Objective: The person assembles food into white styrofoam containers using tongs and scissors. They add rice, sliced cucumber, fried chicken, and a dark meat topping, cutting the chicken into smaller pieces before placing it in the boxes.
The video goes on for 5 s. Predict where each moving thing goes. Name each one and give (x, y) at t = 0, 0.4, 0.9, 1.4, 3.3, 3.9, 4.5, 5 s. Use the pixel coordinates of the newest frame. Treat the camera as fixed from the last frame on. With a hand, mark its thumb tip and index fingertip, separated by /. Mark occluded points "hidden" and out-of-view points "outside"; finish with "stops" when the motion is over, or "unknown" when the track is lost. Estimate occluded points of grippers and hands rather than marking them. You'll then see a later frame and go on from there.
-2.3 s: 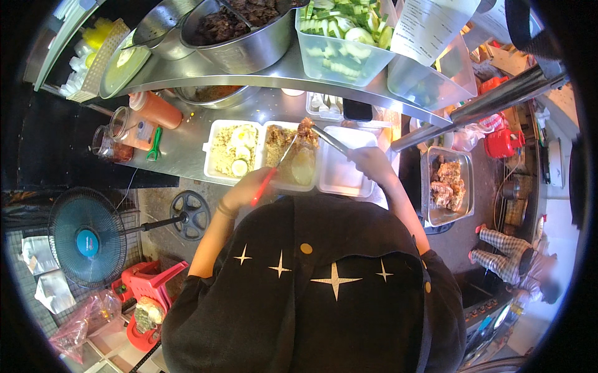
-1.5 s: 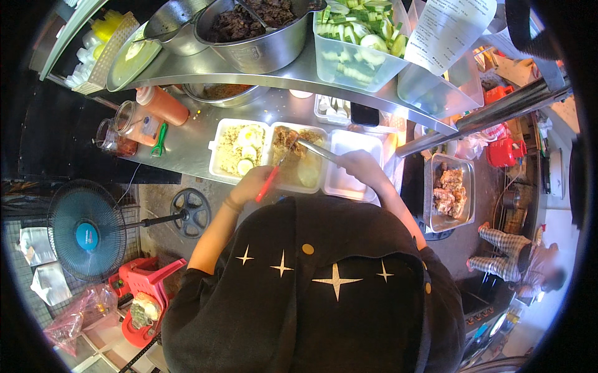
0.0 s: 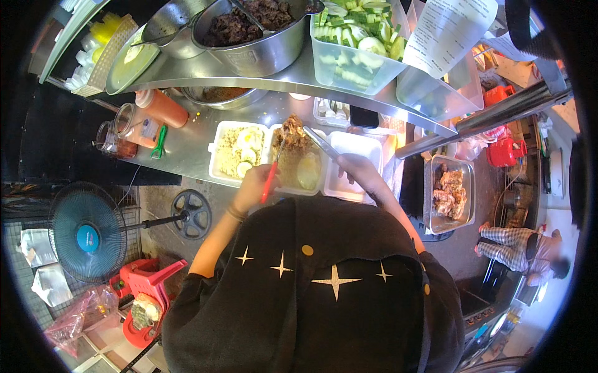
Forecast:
red-handled scissors: (274, 167) (275, 170) (276, 174) (276, 177) (258, 181) (253, 167) (272, 175) (265, 181)
metal tongs: (332, 153) (328, 154) (332, 162) (343, 165) (338, 162) (406, 197) (456, 187) (457, 203)
small fried chicken piece: (292, 131) (290, 130) (290, 139) (298, 144) (298, 144) hidden hidden hidden
left hand: (278, 181)/(278, 175) (279, 182)/(278, 178) (275, 188)/(276, 176) (280, 186)/(282, 187) (256, 198)/(253, 191) (248, 182)/(243, 173) (269, 189)/(263, 180) (264, 186)/(255, 192)
right hand: (339, 157)/(336, 163) (333, 161)/(332, 161) (337, 167)/(338, 167) (341, 167)/(344, 166) (330, 169)/(337, 168) (405, 209)/(410, 207) (447, 184)/(452, 191) (461, 217)/(458, 211)

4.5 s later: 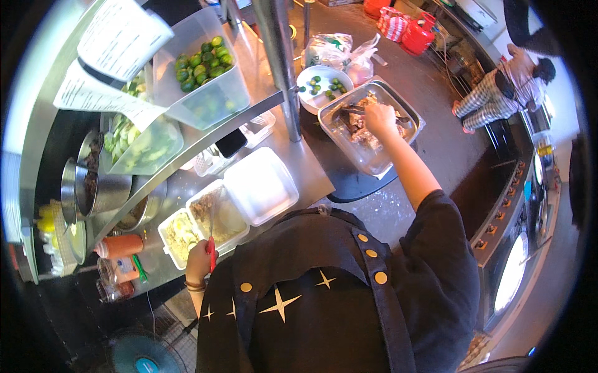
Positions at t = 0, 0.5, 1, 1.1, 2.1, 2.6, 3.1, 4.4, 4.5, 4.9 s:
red-handled scissors: (211, 241) (210, 248) (217, 251) (220, 249) (220, 230) (215, 247) (211, 250) (221, 245) (220, 246) (221, 241)
metal tongs: (372, 112) (365, 135) (242, 173) (241, 170) (261, 198) (303, 185) (370, 137) (385, 105) (383, 105) (372, 115)
dark red sausage: hidden (309, 141) (221, 194) stops
left hand: (216, 252)/(209, 248) (211, 253)/(211, 261) (223, 261)/(217, 259) (222, 255)/(221, 259) (221, 231)/(220, 249) (218, 245)/(214, 256) (215, 260)/(208, 258) (225, 255)/(218, 256) (224, 255)/(218, 256) (226, 249)/(219, 250)
right hand: (362, 118)/(372, 118) (377, 144)/(374, 140) (238, 176)/(252, 167) (235, 176)/(250, 165) (254, 206)/(269, 199) (300, 195)/(317, 186) (365, 135)/(378, 128) (380, 106)/(382, 104) (377, 107)/(379, 103) (366, 116)/(364, 110)

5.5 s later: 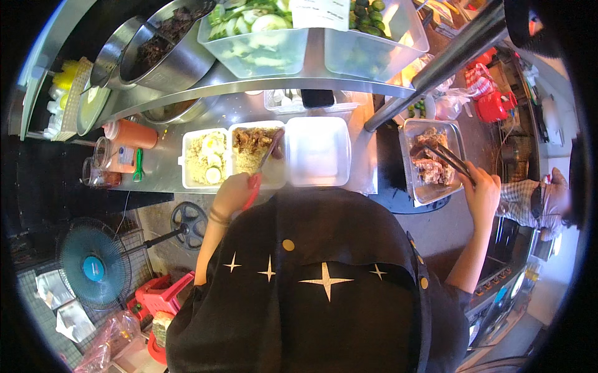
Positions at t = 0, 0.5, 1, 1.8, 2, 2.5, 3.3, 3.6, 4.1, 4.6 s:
red-handled scissors: (259, 173) (241, 174) (245, 183) (247, 157) (247, 159) (246, 164) (252, 177) (256, 177) stops
metal tongs: (458, 165) (352, 150) (307, 129) (412, 165) (437, 188) (455, 196) (468, 188) (463, 193) (443, 161) (462, 166)
dark red sausage: (420, 148) (296, 150) (271, 135) (278, 142) stops
left hand: (257, 178)/(248, 185) (243, 185)/(241, 187) (249, 193)/(245, 196) (249, 162)/(237, 168) (248, 165)/(237, 168) (244, 180)/(238, 172) (252, 189)/(244, 184) (255, 190)/(248, 185) (262, 182)/(250, 186) (258, 189)/(251, 188)
right hand: (462, 176)/(469, 163) (360, 160)/(364, 148) (298, 136)/(313, 132) (410, 175)/(420, 171) (431, 187)/(442, 187) (442, 196)/(457, 187) (465, 190)/(470, 192) (462, 196)/(467, 196) (442, 162)/(449, 169) (460, 170)/(462, 170)

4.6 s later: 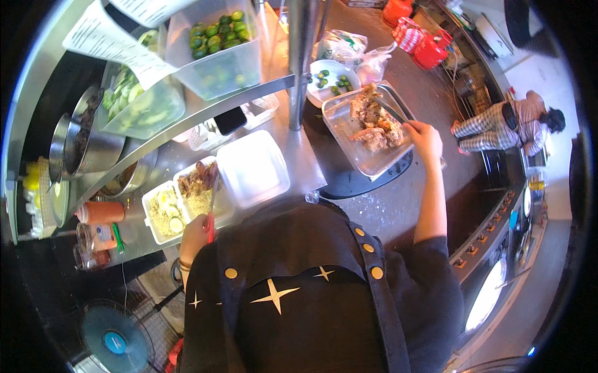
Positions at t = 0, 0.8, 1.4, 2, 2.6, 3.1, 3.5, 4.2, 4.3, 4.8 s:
red-handled scissors: (211, 215) (193, 226) (204, 214) (204, 211) (201, 211) (200, 210) (207, 206) stops
metal tongs: (404, 121) (233, 153) (233, 165) (238, 167) (230, 165) (230, 164) (234, 170) (233, 172) (233, 172) (227, 175)
large fried chicken piece: (366, 105) (193, 181) (195, 171) (208, 175) (205, 176) (200, 167) (207, 172) (210, 175) (209, 175) (202, 173)
small fried chicken scrap: hidden hidden hidden hidden (171, 171) (158, 159) stops
left hand: (214, 223)/(208, 224) (197, 238)/(197, 226) (213, 230)/(213, 218) (207, 220)/(205, 217) (210, 215)/(212, 215) (208, 228)/(206, 214) (217, 219)/(216, 217) (212, 212)/(215, 214) (210, 212)/(214, 213) (215, 222)/(213, 213)
right hand: (402, 126)/(407, 126) (243, 163)/(241, 140) (237, 166)/(238, 172) (246, 171)/(251, 173) (231, 168)/(242, 169) (234, 163)/(242, 175) (237, 174)/(246, 180) (238, 175)/(247, 175) (236, 175)/(245, 175) (230, 173)/(239, 186)

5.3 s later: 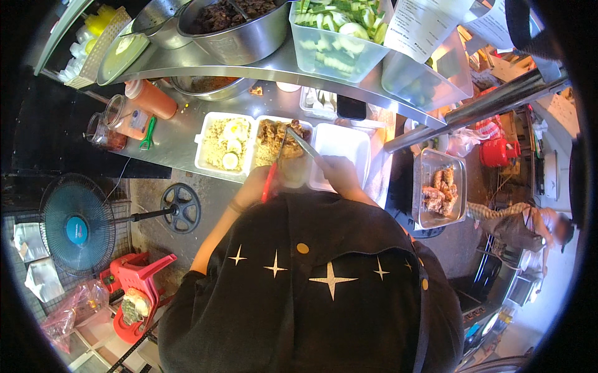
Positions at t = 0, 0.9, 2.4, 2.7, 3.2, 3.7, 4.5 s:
red-handled scissors: (275, 167) (271, 173) (278, 171) (276, 168) (279, 169) (266, 165) (235, 174)
metal tongs: (315, 155) (328, 150) (319, 147) (311, 153) (305, 157) (311, 156) (348, 164)
large fried chicken piece: (294, 143) (302, 136) (295, 125) (289, 132) (289, 139) (288, 140) (329, 143)
left hand: (279, 180)/(280, 181) (275, 190)/(281, 180) (283, 184)/(284, 178) (281, 182)/(283, 177) (288, 176)/(287, 181) (272, 168)/(276, 170) (232, 178)/(224, 178)
right hand: (317, 159)/(321, 167) (332, 155)/(330, 168) (324, 152)/(320, 164) (317, 159)/(314, 166) (306, 161)/(312, 177) (314, 161)/(317, 168) (353, 172)/(349, 177)

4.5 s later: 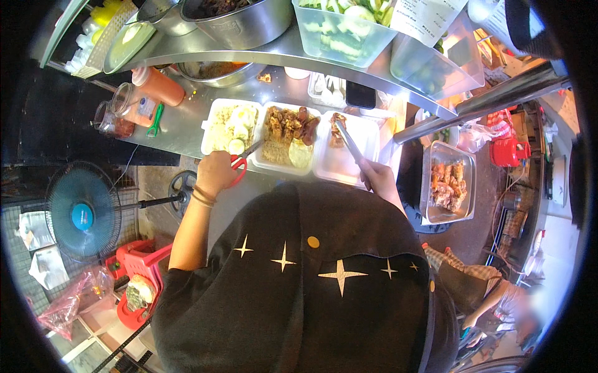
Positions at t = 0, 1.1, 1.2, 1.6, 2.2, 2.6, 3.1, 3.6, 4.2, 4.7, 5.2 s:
red-handled scissors: (240, 160) (244, 92) (245, 90) (257, 87) (238, 133) (243, 139) (408, 165) (428, 164) (432, 167) stops
metal tongs: (356, 153) (379, 162) (380, 163) (378, 161) (380, 160) (428, 185) (454, 226) (445, 207) (442, 193) stops
large fried chicken piece: (337, 131) (367, 140) (367, 140) (366, 137) (367, 135) (417, 157) (444, 193) (441, 186) (441, 186) hidden hidden
small fried chicken scrap: (265, 77) (265, 77) (267, 75) (268, 73) (270, 121) hidden hidden hidden hidden hidden hidden
left hand: (237, 164)/(229, 164) (254, 95)/(242, 91) (254, 93)/(242, 89) (253, 93)/(251, 93) (231, 138)/(231, 129) (236, 147)/(239, 134) (394, 164)/(402, 156) (426, 170)/(426, 163) (421, 87)/(433, 65) unknown
right hand: (361, 161)/(357, 167) (384, 176)/(376, 180) (383, 176)/(376, 181) (382, 174)/(376, 180) (384, 172)/(377, 177) (426, 196)/(419, 196) (445, 222)/(448, 229) (433, 206)/(444, 207) (421, 201)/(441, 200) (431, 195)/(445, 198) (428, 197)/(445, 200)

